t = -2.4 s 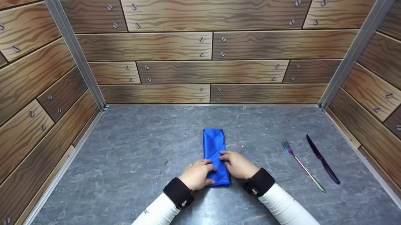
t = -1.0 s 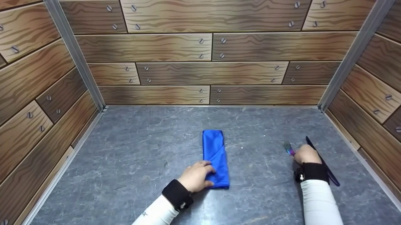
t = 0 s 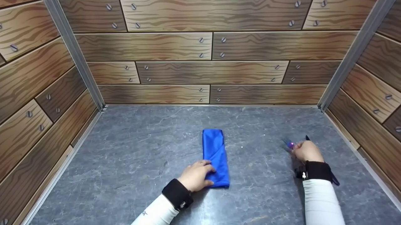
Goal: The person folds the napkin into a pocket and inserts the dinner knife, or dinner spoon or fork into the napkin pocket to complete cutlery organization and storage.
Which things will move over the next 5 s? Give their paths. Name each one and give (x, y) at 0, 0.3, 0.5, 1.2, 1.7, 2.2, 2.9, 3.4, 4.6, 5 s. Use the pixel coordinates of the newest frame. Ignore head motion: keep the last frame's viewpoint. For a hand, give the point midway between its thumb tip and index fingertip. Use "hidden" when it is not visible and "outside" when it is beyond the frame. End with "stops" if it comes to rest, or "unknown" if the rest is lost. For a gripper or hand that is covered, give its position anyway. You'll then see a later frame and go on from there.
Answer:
iridescent metal fork: (292, 146) (286, 149) (269, 140) (224, 127) (215, 131) (213, 137) (210, 148) (209, 151) stops
right hand: (299, 154) (286, 139) (272, 132) (231, 118) (221, 124) (218, 131) (214, 146) (215, 151) stops

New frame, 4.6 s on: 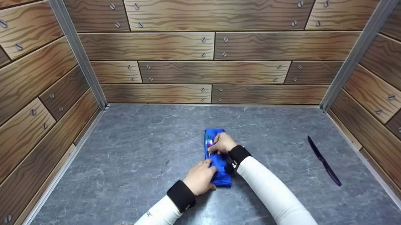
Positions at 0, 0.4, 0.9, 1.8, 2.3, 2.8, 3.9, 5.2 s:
dark purple dinner knife: (324, 161) (324, 161) (324, 161) (324, 161) (315, 151) (314, 150) (311, 150) (255, 121)
right hand: (218, 149) (217, 150) (221, 146) (308, 140) (324, 157) (320, 157) (315, 155) (264, 116)

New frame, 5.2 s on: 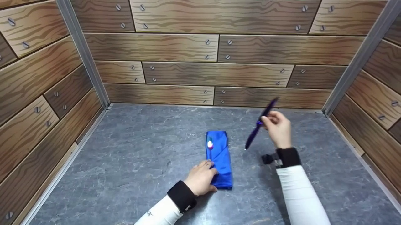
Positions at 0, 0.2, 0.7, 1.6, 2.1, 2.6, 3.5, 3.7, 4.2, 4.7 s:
dark purple dinner knife: (260, 123) (243, 122) (223, 125) (221, 134) (220, 138) (220, 141) (221, 143) stops
right hand: (266, 119) (250, 117) (230, 120) (227, 131) (226, 138) (226, 143) (228, 150) (228, 150) (228, 145) (230, 148)

